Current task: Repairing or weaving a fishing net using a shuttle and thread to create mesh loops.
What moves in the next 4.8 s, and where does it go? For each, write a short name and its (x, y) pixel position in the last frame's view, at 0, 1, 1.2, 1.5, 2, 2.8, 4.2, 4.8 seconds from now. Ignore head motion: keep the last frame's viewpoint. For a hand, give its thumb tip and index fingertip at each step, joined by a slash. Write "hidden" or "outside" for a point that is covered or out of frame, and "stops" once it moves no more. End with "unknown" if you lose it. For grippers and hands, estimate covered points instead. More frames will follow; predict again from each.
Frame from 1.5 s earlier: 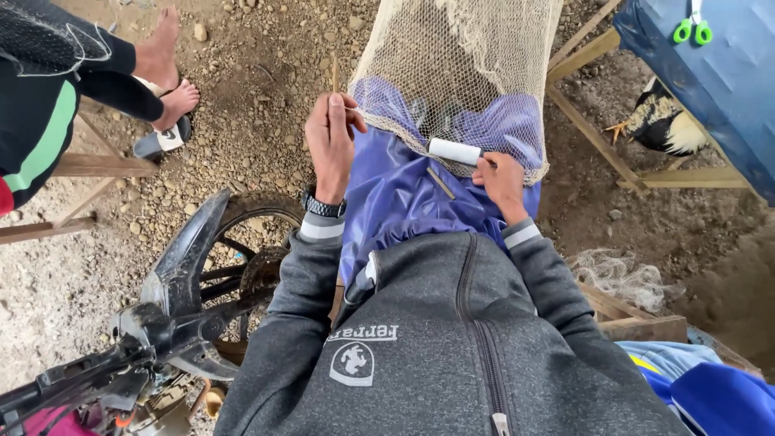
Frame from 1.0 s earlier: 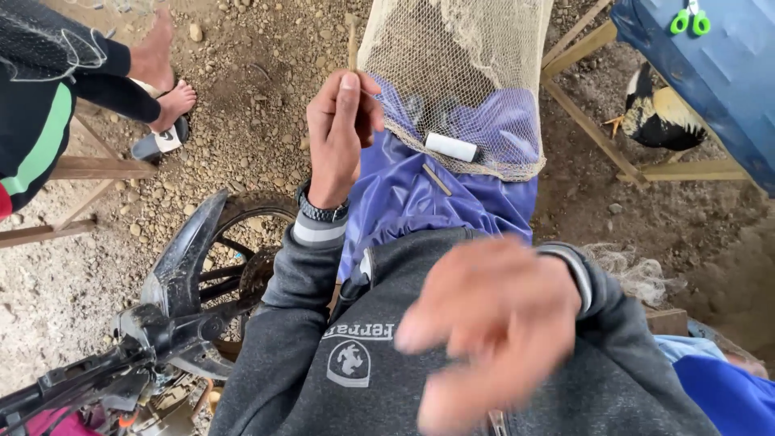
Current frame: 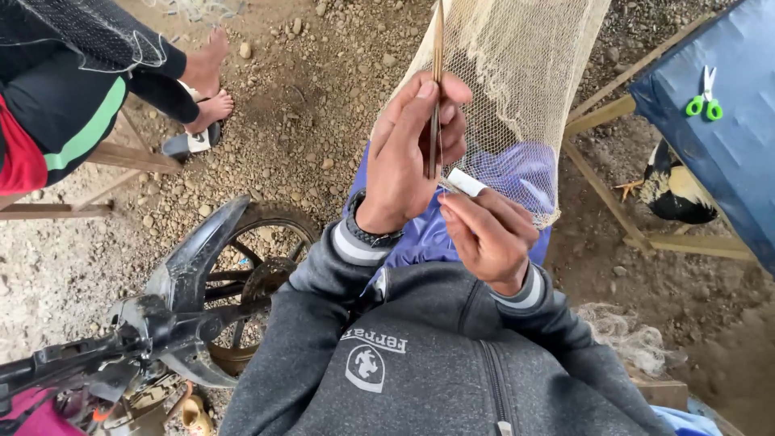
wooden netting needle: (436, 90) (495, 148) (489, 155) (479, 144) (416, 86) (468, 155) (418, 95) (463, 139)
white thread spool: (466, 184) (466, 184) (466, 184) (466, 184) (466, 184) (466, 184) (466, 184) (480, 145)
left hand: (432, 85)/(463, 96) (476, 159)/(505, 153) (472, 165)/(500, 165) (463, 158)/(486, 156) (408, 79)/(436, 75) (457, 163)/(484, 164) (416, 88)/(436, 78) (460, 150)/(481, 128)
right hand: (449, 209)/(444, 197) (521, 143)/(525, 138) (517, 135)/(518, 132) (514, 126)/(509, 127) (425, 201)/(426, 196) (492, 123)/(490, 123) (427, 214)/(425, 207) (503, 150)/(499, 144)

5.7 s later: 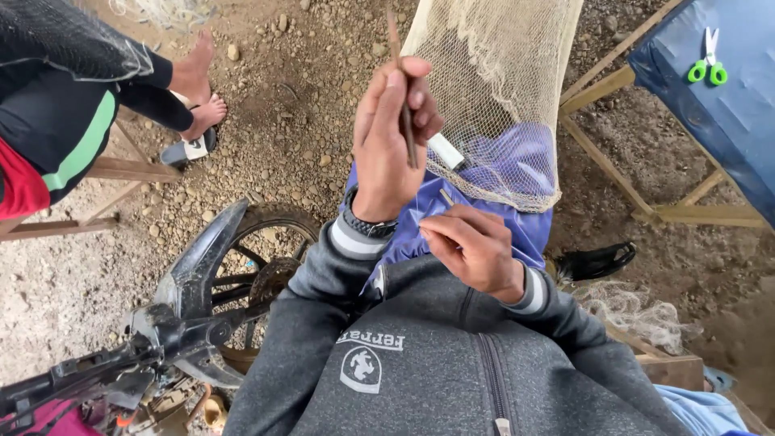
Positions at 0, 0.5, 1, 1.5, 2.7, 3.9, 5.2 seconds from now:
wooden netting needle: (403, 88) (448, 121) (465, 148) (472, 149) (457, 113) (432, 105) (453, 141)
white thread spool: (446, 151) (467, 140) (459, 134) (468, 145) (468, 145) (468, 145) (476, 147)
left hand: (395, 78)/(424, 73) (442, 131)/(462, 103) (453, 156)/(481, 164) (463, 156)/(484, 168) (453, 123)/(475, 104) (429, 98)/(458, 73) (439, 149)/(447, 104)
right hand: (425, 227)/(423, 223) (504, 146)/(504, 142) (483, 128)/(486, 129) (490, 125)/(494, 130) (508, 157)/(508, 154) (445, 192)/(446, 185) (492, 145)/(484, 135)

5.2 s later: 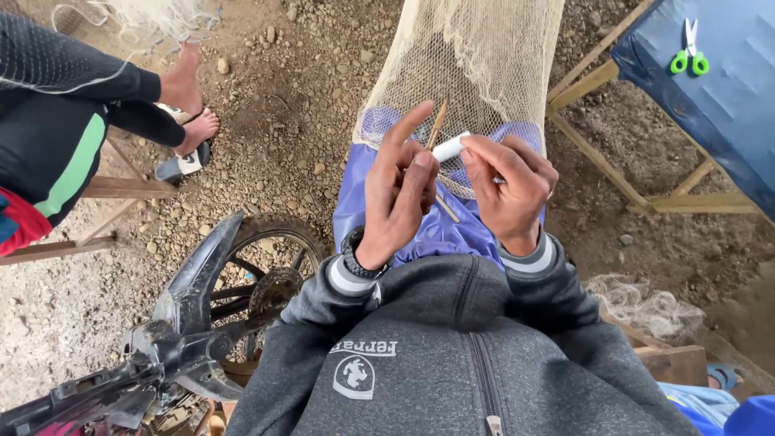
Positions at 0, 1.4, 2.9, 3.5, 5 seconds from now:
wooden netting needle: (431, 143) (439, 149) (449, 159) (425, 139) (445, 152)
white thread spool: (451, 148) (437, 131) (452, 177) stops
left hand: (418, 152)/(423, 107) (426, 163)/(451, 146) (437, 169)/(457, 155) (416, 148)/(447, 148) (432, 162)/(461, 152)

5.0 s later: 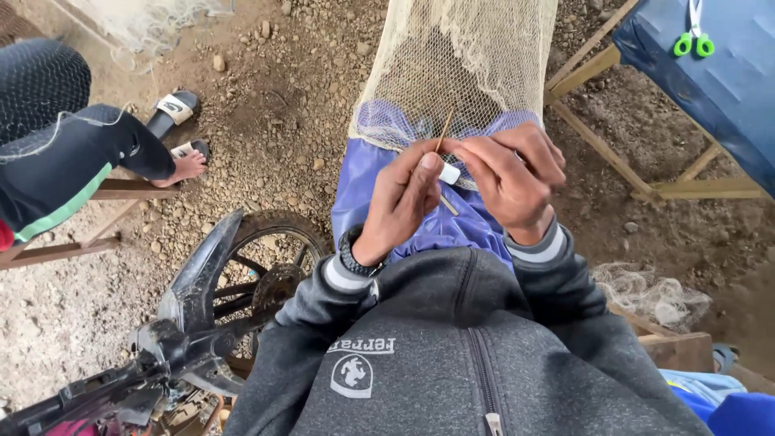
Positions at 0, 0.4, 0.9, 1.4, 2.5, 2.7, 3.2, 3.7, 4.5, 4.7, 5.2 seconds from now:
wooden netting needle: (438, 147) (438, 151) (390, 103) (439, 155) (397, 102) (407, 102) (449, 146) (396, 111) (439, 137) (441, 146) (427, 143)
white thread spool: (446, 172) (446, 172) (446, 172) (446, 172) (446, 172) (437, 186) (464, 183) (437, 190) (459, 190) (443, 191) (443, 191)
left hand: (426, 157)/(456, 146) (430, 163)/(456, 170) (383, 88)/(410, 81) (432, 166)/(454, 150) (392, 94)/(412, 89) (401, 113)/(427, 99) (438, 158)/(465, 161) (389, 125)/(421, 119) (429, 144)/(454, 133) (429, 152)/(457, 150) (414, 147)/(443, 163)
right hand: (455, 140)/(459, 138) (453, 127)/(452, 127) (413, 200)/(413, 202) (459, 151)/(464, 146) (419, 195)/(422, 195) (467, 165)/(466, 161) (455, 130)/(462, 130) (444, 145)/(447, 148) (466, 144)/(468, 142) (450, 133)/(455, 130) (436, 121)/(442, 124)

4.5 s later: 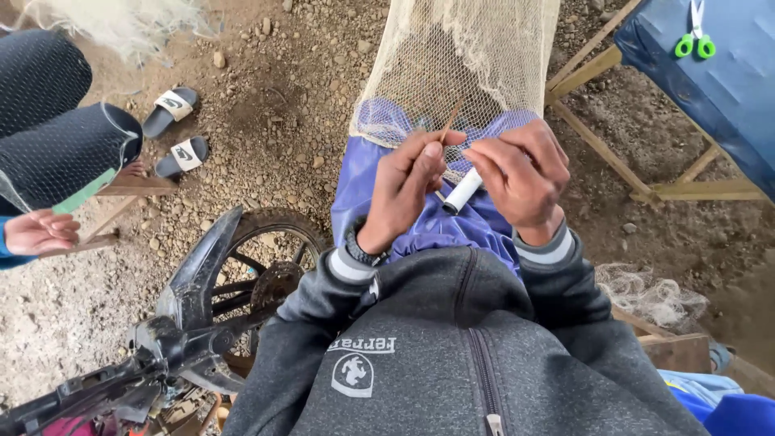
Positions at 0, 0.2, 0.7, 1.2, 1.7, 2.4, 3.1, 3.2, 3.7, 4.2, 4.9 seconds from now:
wooden netting needle: (442, 137) (443, 146) (430, 143) (428, 142) (335, 107) (403, 124) (359, 105) (356, 105) (390, 117) (419, 143) (363, 99)
white thread spool: (464, 190) (445, 190) stops
left hand: (432, 144)/(456, 133) (431, 152)/(460, 151) (417, 147)/(445, 163) (414, 151)/(441, 165) (325, 94)/(347, 95) (392, 133)/(420, 130) (350, 112)/(381, 101) (344, 95)/(370, 84) (385, 129)/(403, 104) (409, 151)/(436, 159) (356, 91)/(379, 85)
right hand: (469, 145)/(471, 142) (453, 134)/(458, 131) (440, 121)/(446, 124) (433, 116)/(440, 121) (374, 192)/(370, 187) (410, 131)/(409, 125) (416, 150)/(414, 149) (397, 188)/(392, 183) (446, 136)/(444, 132) (438, 117)/(438, 117) (403, 194)/(403, 185)

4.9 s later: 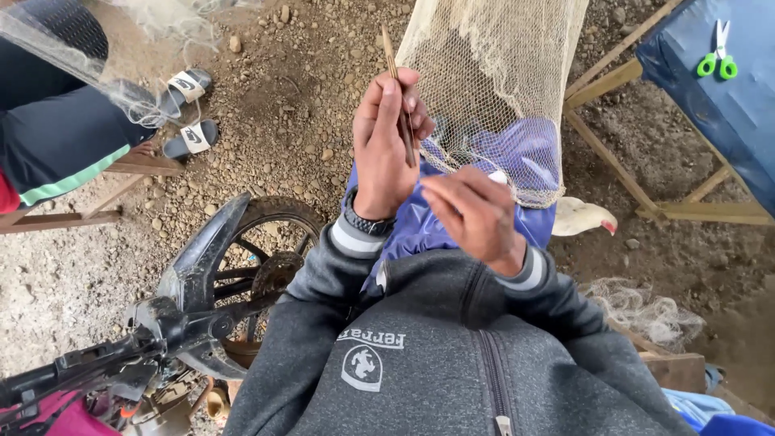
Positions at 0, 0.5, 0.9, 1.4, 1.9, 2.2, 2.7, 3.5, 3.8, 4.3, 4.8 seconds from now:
wooden netting needle: (397, 94) (431, 105) (458, 141) (398, 91) (402, 81) (437, 110) (451, 141) (356, 102) (359, 102) (359, 90) (407, 109)
white thread spool: (495, 179) (480, 193) (497, 188) stops
left hand: (391, 85)/(415, 81) (424, 116)/(446, 100) (447, 155)/(470, 155) (395, 80)/(414, 80) (393, 67)/(416, 56) (430, 115)/(453, 107) (444, 150)/(468, 163) (347, 95)/(375, 92) (353, 94)/(377, 86) (353, 81)/(373, 65) (407, 106)/(434, 96)
right hand: (425, 192)/(426, 184) (491, 145)/(493, 142) (475, 122)/(475, 124) (433, 188)/(432, 176) (437, 195)/(429, 186) (488, 141)/(485, 138) (466, 123)/(468, 126) (391, 220)/(382, 213) (400, 209)/(394, 202) (440, 204)/(429, 196) (479, 154)/(479, 146)

